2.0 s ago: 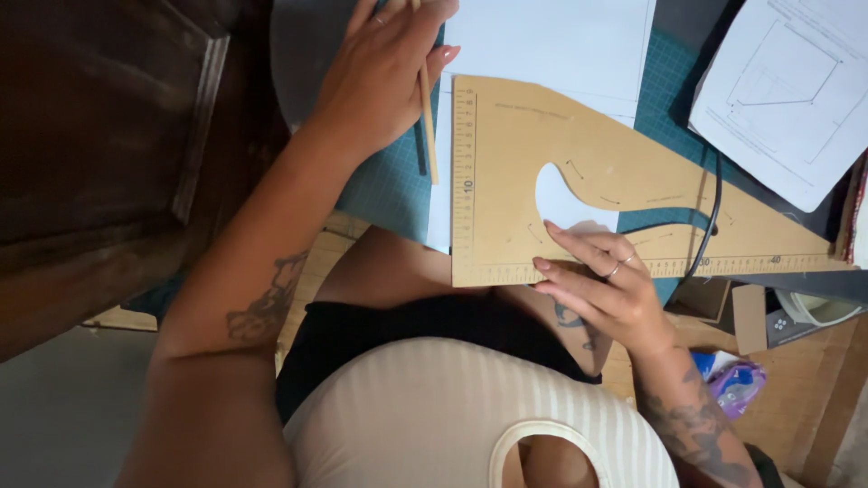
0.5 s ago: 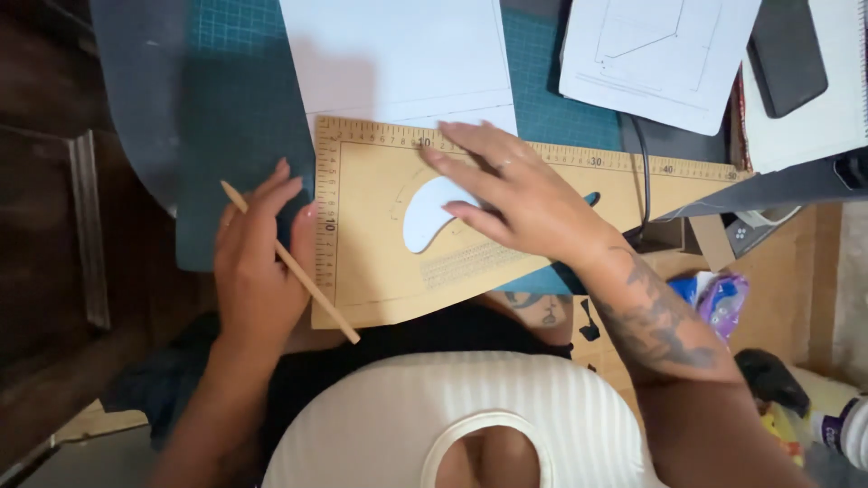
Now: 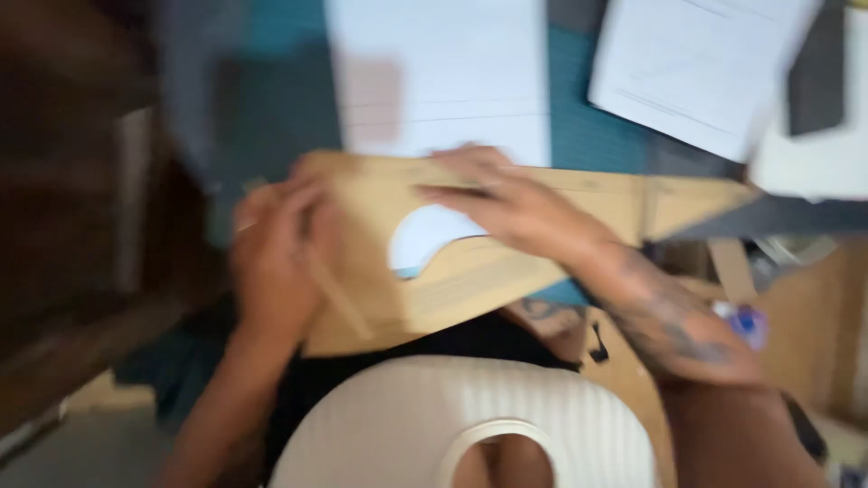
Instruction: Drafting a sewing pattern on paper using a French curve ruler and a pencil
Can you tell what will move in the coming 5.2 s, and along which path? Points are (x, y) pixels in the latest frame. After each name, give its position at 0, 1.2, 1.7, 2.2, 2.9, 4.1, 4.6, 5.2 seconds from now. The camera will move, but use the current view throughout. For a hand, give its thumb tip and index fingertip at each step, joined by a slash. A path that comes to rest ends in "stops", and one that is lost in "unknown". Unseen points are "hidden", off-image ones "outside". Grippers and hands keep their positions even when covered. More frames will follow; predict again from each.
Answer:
tan French curve ruler: (461, 241) (497, 234) (501, 240) (493, 230) (495, 233) stops
wooden pencil: (325, 278) (346, 201) (346, 188) (346, 182) (344, 182) (348, 188) (351, 188) (352, 173)
left hand: (329, 203)/(321, 186) (376, 157)/(378, 143) (376, 147)/(377, 133) (374, 139)/(375, 139) (375, 139)/(371, 140) (373, 146)/(374, 143) (377, 146)/(378, 144) (367, 139)/(376, 130)
right hand: (460, 201)/(425, 189) (660, 184)/(680, 153) (847, 194)/(846, 202) (753, 116)/(800, 85) (839, 221)/(853, 228) (750, 112)/(825, 71) (812, 183)/outside (811, 201)/(815, 179)

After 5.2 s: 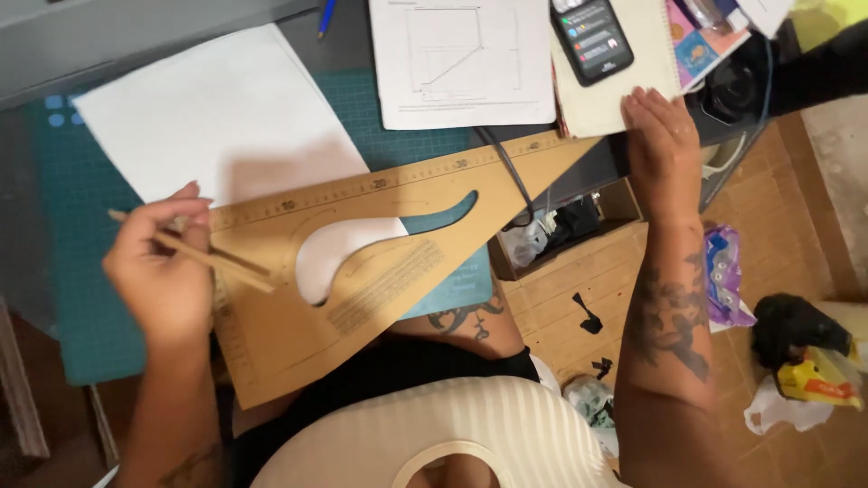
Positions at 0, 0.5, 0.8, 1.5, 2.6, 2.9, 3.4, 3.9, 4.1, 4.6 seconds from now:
tan French curve ruler: (369, 253) (376, 250) (386, 257) (396, 251) (401, 225) (398, 220) (394, 222) (390, 220) (392, 222) (375, 234)
wooden pencil: (191, 251) (174, 213) (186, 198) (122, 253) (188, 198) (203, 227) (219, 209) (210, 230) (212, 233) (178, 226)
white drafting paper: (244, 160) (252, 189) (264, 189) (259, 209) (271, 183) (260, 186) (261, 177) (261, 179) (266, 179) (256, 181)
left hand: (196, 216)/(198, 206) (173, 180)/(126, 157) (210, 174)/(164, 130) (158, 219)/(50, 192) (214, 178)/(161, 129) (194, 192)/(173, 161) (209, 172)/(180, 141) (204, 194)/(172, 172) (207, 193)/(170, 166) (194, 199)/(169, 159)
right hand: (634, 121)/(625, 102) (365, 356)/(312, 305) (374, 367)/(325, 312) (375, 326)/(336, 309) (388, 341)/(335, 298) (385, 337)/(329, 298) (381, 332)/(328, 284) (390, 336)/(333, 302) (392, 336)/(335, 307) (382, 344)/(329, 297)

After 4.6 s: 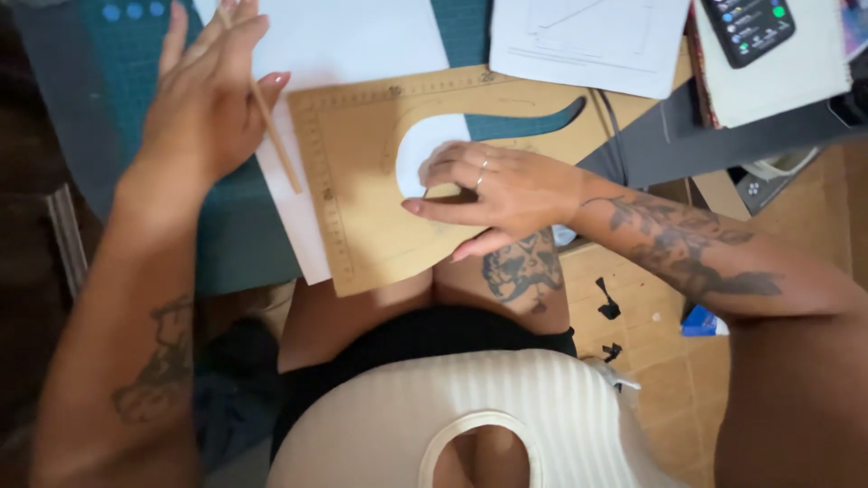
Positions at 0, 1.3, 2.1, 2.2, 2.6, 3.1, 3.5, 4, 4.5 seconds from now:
tan French curve ruler: (461, 156) (478, 153) (475, 153) (474, 149) (473, 150) (484, 146) (477, 151) (475, 179) (470, 180)
wooden pencil: (262, 106) (520, 245) (331, 293) (320, 317) (300, 334) (273, 356) (264, 361) (248, 328) (257, 350)
white drafting paper: (346, 75) (370, 74) (370, 74) (370, 74) (360, 65) (372, 66) (370, 73) (379, 88) (365, 97)
spiral notebook: (773, 61) (793, 42) (721, 62) stops
left hand: (283, 79)/(265, 27) (526, 209)/(557, 186) (372, 260)/(328, 206) (357, 283)/(324, 246) (324, 276)/(325, 260) (312, 281)/(318, 268) (306, 287)/(317, 271) (283, 290)/(310, 276) (280, 314)/(314, 296)
right hand: (452, 271)/(412, 209) outside/(857, 33) (665, 168)/(713, 145) (520, 237)/(531, 169) (464, 252)/(436, 178) (493, 258)/(440, 202) (482, 259)/(431, 221) (443, 292)/(412, 275) (440, 303)/(412, 272)

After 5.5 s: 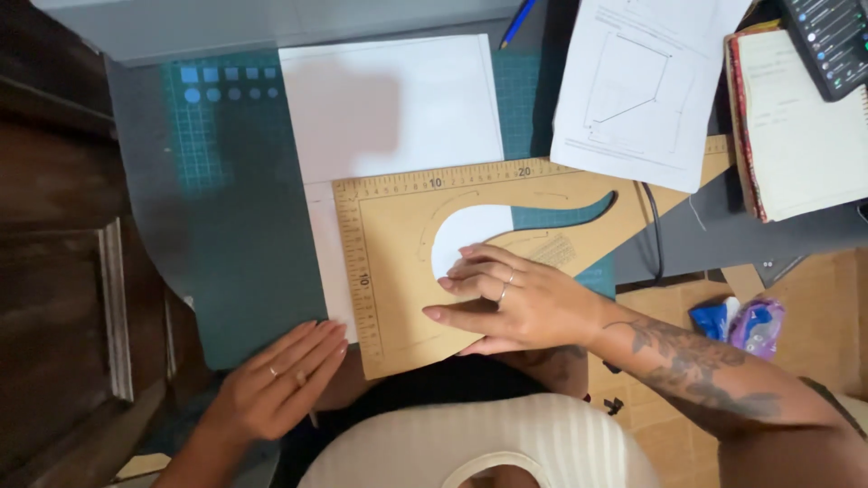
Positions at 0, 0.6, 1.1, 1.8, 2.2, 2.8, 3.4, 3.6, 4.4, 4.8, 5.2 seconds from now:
tan French curve ruler: (502, 241) (502, 240) (498, 233) (498, 232) (494, 231) (483, 228) (472, 235) (472, 236) (510, 228) (511, 225) (496, 228)
wooden pencil: hidden (300, 376) (294, 381) (255, 395) (306, 358) (310, 350) (324, 358) (322, 354) (356, 171) (351, 171) (321, 199)
white drafting paper: (403, 165) (407, 164) (405, 160) (419, 162) (422, 156) (433, 154) (432, 156) (430, 158) (473, 141) (471, 140) (444, 163)
left hand: (333, 371)/(343, 348) (336, 365)/(345, 345) (325, 362)/(345, 345) (329, 375)/(298, 328) (356, 324)/(342, 282) (358, 319)/(326, 316) (376, 315)/(317, 339) (372, 317)/(321, 334) (334, 132)/(360, 109) (335, 130)/(354, 113) (331, 150)/(342, 124)
right hand: (457, 349)/(431, 310) (459, 356)/(436, 311) (457, 347)/(440, 309) (464, 349)/(443, 310) (461, 348)/(440, 312) (460, 342)/(439, 313) (473, 349)/(445, 307) (480, 349)/(452, 304) (493, 202)/(480, 174) (493, 199)/(483, 168) (490, 218)/(468, 179)

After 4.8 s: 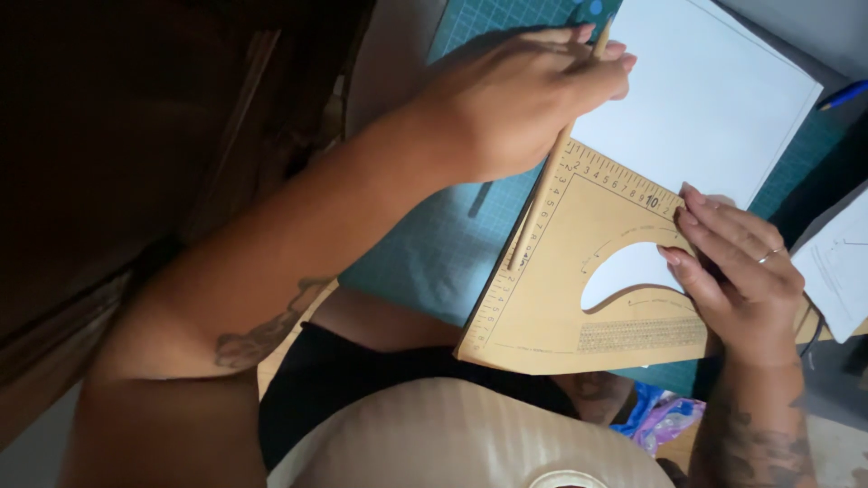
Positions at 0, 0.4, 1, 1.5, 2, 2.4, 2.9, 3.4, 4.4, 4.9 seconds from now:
tan French curve ruler: (654, 285) (660, 286) (698, 266) (696, 266) (694, 267) (691, 270) (680, 284) (662, 287) (733, 134) (703, 159)
wooden pencil: (560, 142) (537, 165) (546, 167) (535, 167) (535, 171) (530, 165) (522, 168) (515, 139) (504, 108) (499, 122)
white drafting paper: (660, 172) (684, 168) (732, 144) (750, 136) (744, 131) (750, 139) (761, 171) (757, 190) (766, 248) (766, 248)
left hand: (582, 89)/(616, 85) (579, 115)/(611, 93) (571, 129)/(619, 99) (545, 120)/(622, 89) (549, 125)/(619, 93) (544, 120)/(610, 94) (539, 123)/(597, 104) (528, 113)/(598, 85) (569, 70)/(568, 46) (563, 81)/(563, 57)
right hand: (662, 253)/(685, 220) (648, 270)/(670, 226) (663, 257)/(674, 212) (655, 257)/(669, 212) (654, 261)/(672, 216) (657, 252)/(670, 216) (649, 250)/(668, 209) (611, 381)/(618, 313) (706, 87)/outside (716, 72)/(777, 1)

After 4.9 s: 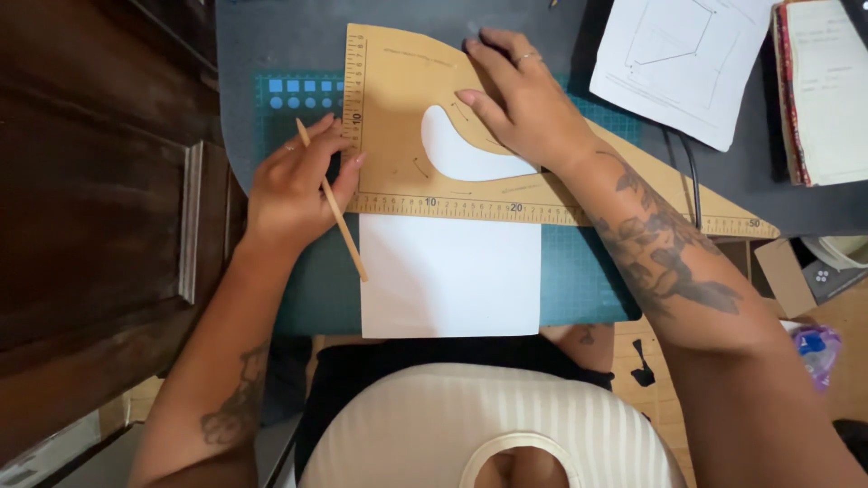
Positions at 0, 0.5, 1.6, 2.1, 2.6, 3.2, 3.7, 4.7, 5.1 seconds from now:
tan French curve ruler: (491, 152) (500, 151) (498, 162) (498, 157) (504, 154) (501, 156) (475, 163) (493, 154) (497, 152)
wooden pencil: (331, 199) (398, 311) (401, 307) (413, 299) (412, 299) (401, 300) (352, 269) (342, 279) (343, 276)
left hand: (357, 157)/(349, 145) (441, 300)/(442, 255) (437, 300)/(427, 264) (446, 293)/(424, 261) (446, 288)/(420, 258) (435, 285)/(413, 263) (347, 243)/(356, 202) (383, 263)/(356, 221) (385, 266)/(349, 215)
right hand: (465, 96)/(476, 38) (521, 221)/(505, 198) (524, 221)/(501, 205) (523, 217)/(503, 205) (528, 217)/(508, 204) (525, 216)/(504, 204) (521, 215)/(499, 205) (522, 217)/(503, 194) (523, 215)/(504, 192)

